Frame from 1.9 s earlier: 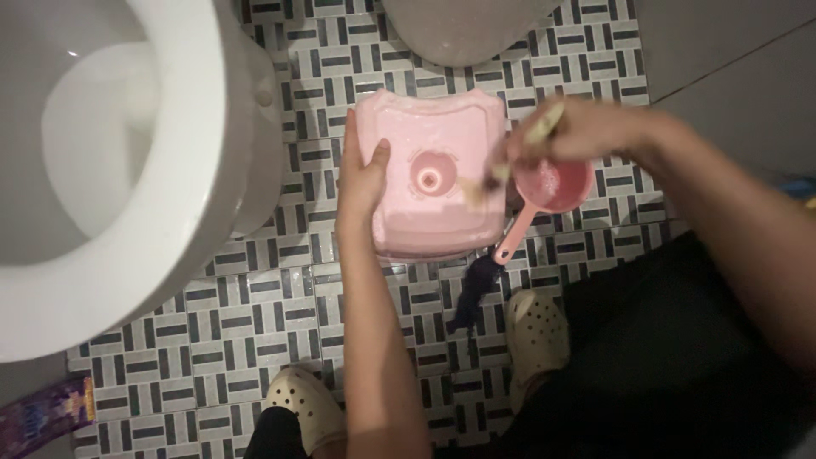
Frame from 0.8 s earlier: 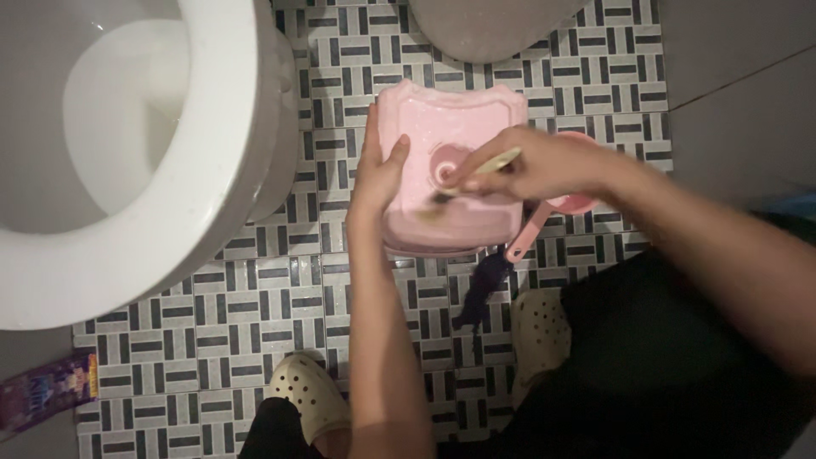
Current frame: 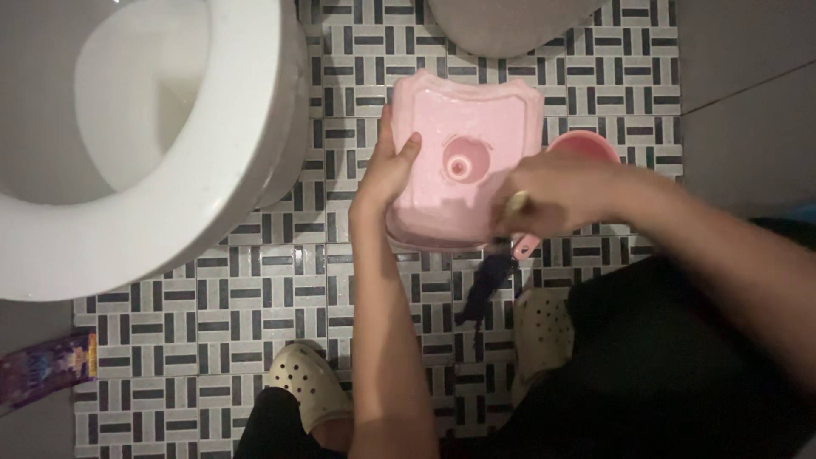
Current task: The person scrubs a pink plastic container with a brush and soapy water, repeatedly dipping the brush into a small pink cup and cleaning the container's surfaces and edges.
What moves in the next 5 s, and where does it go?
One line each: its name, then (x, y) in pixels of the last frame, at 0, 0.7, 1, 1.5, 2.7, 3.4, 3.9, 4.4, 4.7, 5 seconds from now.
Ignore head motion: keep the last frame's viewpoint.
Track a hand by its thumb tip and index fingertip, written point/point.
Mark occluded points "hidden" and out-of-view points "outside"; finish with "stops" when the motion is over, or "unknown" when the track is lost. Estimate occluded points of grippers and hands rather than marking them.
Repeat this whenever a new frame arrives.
paintbrush with pale yellow handle: (507, 217) (485, 142) (475, 118) (513, 122) (533, 115) (481, 153) (485, 147) (491, 142) (509, 133) (507, 134)
left hand: (416, 136)/(384, 106) (377, 118)/(395, 101) (371, 118)/(391, 105) (375, 116)/(390, 104) (422, 120)/(391, 105) (430, 131)/(391, 101) stops
right hand: (499, 233)/(491, 236) (505, 159)/(474, 153) (478, 128)/(460, 126) (515, 144)/(524, 143) (530, 122)/(524, 120) (479, 164)/(457, 160) (472, 164)/(470, 159) (486, 154)/(485, 153) (503, 142)/(482, 142) (500, 142)/(492, 143)

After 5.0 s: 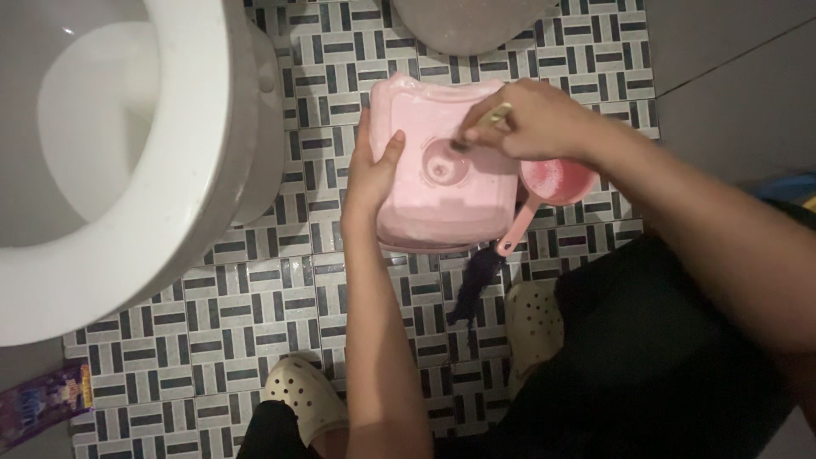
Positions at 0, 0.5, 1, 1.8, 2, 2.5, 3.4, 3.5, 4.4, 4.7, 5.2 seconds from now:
paintbrush with pale yellow handle: (479, 130) (469, 144) (461, 149) (454, 147) (481, 90) (461, 105) (434, 88) (422, 105) (433, 121) (421, 178) (460, 161)
right hand: (472, 139)/(465, 141) (460, 146)/(461, 156) (451, 163)/(455, 170) (450, 146)/(440, 151) (484, 86)/(471, 103) (464, 113)/(443, 115) (437, 100)/(421, 86) (425, 118)/(398, 113) (445, 142)/(418, 144) (426, 187)/(407, 191) (455, 167)/(444, 172)

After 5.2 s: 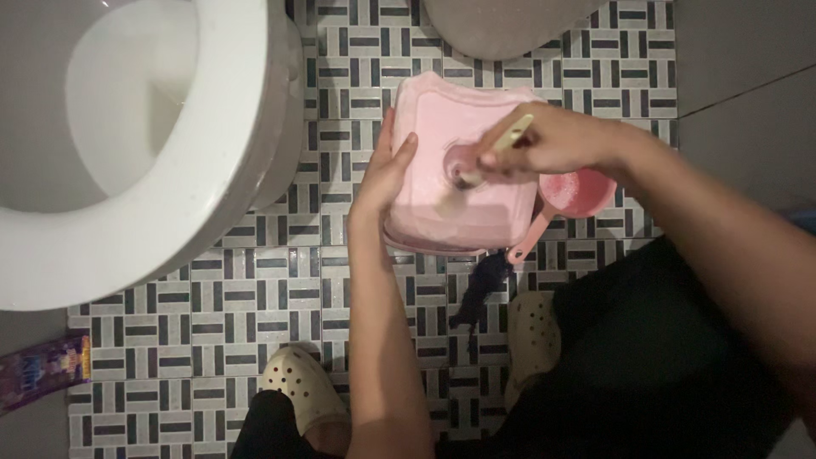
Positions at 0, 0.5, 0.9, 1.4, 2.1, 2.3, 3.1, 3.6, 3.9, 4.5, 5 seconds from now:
paintbrush with pale yellow handle: (487, 162) (501, 189) (569, 132) (595, 85) (600, 168) (633, 137) (602, 180) (603, 206) (575, 210) (546, 217) (576, 159)
left hand: (416, 135)/(391, 109) (417, 130)/(392, 106) (426, 137)/(391, 106) (426, 135)/(391, 105) (426, 149)/(398, 91) (428, 151)/(401, 84) (421, 147)/(398, 74) (424, 143)/(398, 72) (424, 140)/(399, 75) (423, 140)/(397, 75) (425, 133)/(396, 73)
right hand: (482, 167)/(469, 171) (497, 191)/(489, 192) (553, 153)/(551, 154) (592, 91)/(575, 97) (601, 171)/(581, 165) (624, 143)/(600, 139) (610, 188)/(582, 183) (613, 210)/(590, 205) (588, 210)/(561, 206) (546, 225)/(523, 220) (586, 175)/(575, 164)

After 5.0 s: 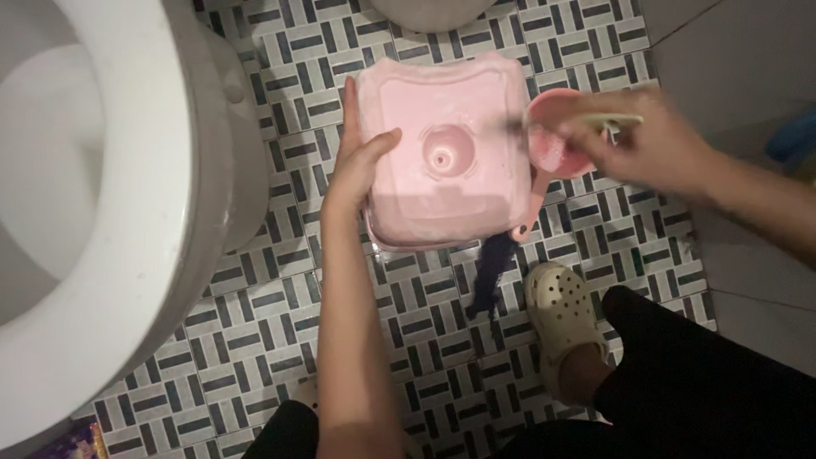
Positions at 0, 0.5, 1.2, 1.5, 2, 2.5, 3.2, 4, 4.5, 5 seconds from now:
pink plastic bin: (444, 153) (445, 153) (443, 155) (440, 153) (452, 135) (450, 140) (449, 130) (431, 85) (440, 88) (436, 91)
paintbrush with pale yellow handle: (561, 124) (521, 85) (495, 57) (494, 45) (544, 50) (535, 92) (535, 81) (565, 131) outside (448, 12)
left hand: (397, 135)/(350, 78) (391, 117)/(348, 74) (390, 116)/(349, 73) (370, 114)/(345, 90) (364, 184)/(341, 183) (367, 183)/(360, 185) (358, 170)/(359, 183) (357, 108)/(351, 123) (374, 106)/(360, 114) (377, 100)/(355, 108)
right hand: (576, 138)/(561, 129) (530, 100)/(503, 89) (489, 56)/(479, 60) (492, 41)/(478, 51) (547, 46)/(527, 49) (544, 78)/(519, 81) (564, 64)/(526, 96) (562, 131)/(561, 139) outside outside/(433, 4)

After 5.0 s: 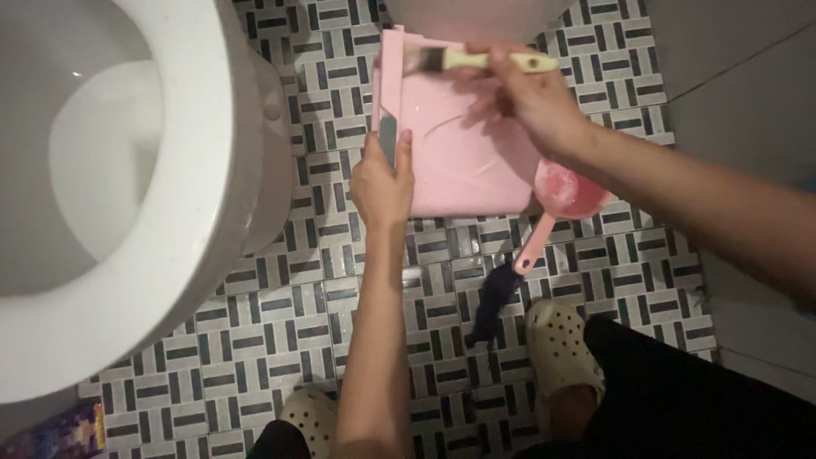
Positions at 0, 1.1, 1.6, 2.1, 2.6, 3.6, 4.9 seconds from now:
paintbrush with pale yellow handle: (478, 60) (467, 26) (463, 83) (463, 74) (465, 76) (474, 108) (413, 123)
left hand: (406, 132)/(385, 137) (414, 137)/(378, 133) (413, 153)/(378, 149) (419, 156)/(379, 140) (419, 161)/(380, 146) (428, 158)/(392, 142) (429, 140)/(396, 131)
right hand: (496, 51)/(466, 51) outside/(463, 20) (473, 78)/(451, 72) (482, 65)/(456, 65) (486, 69)/(460, 69) (485, 84)/(464, 99) (417, 138)/(404, 125)

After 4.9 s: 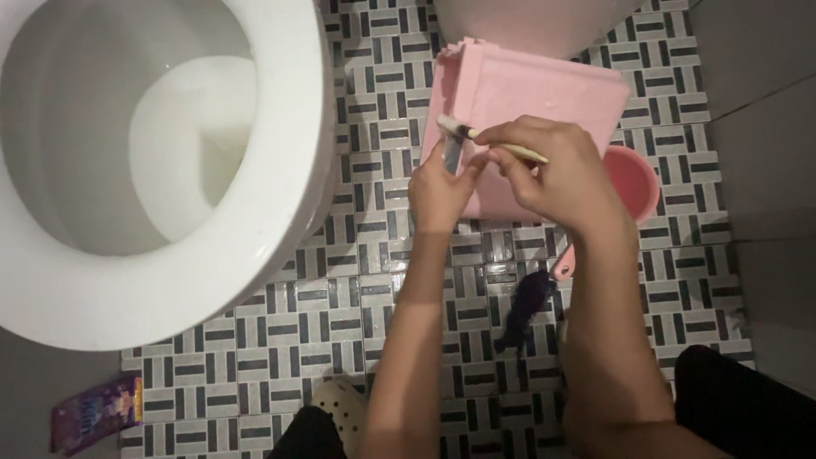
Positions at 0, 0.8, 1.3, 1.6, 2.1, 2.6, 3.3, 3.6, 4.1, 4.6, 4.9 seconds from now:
pink plastic bin: (520, 133) (521, 132) (521, 134) (528, 131) (526, 134) (519, 131) (523, 133) (523, 130) (521, 144) (510, 171) (511, 171)
paintbrush with pale yellow handle: (492, 140) (508, 117) (531, 113) (558, 102) (541, 138) (510, 161) (539, 127) (558, 138) (598, 146) (573, 127) (550, 125)
left hand: (492, 156)/(457, 144) (489, 152)/(454, 141) (482, 156)/(445, 146) (458, 149)/(451, 145) (450, 158)/(441, 129) (428, 161)/(435, 136) (428, 160)/(438, 135) (445, 154)/(440, 134) (454, 188)/(445, 169) (485, 214)/(475, 166) (475, 182)/(471, 117)
right hand: (494, 154)/(483, 142) (507, 114)/(492, 112) (540, 110)/(522, 106) (566, 98)/(550, 96) (545, 123)/(530, 131) (509, 154)/(496, 154) (548, 122)/(531, 123) (565, 127)/(554, 131) (604, 139)/(599, 139) (596, 105)/(575, 119) (567, 112)/(549, 119)

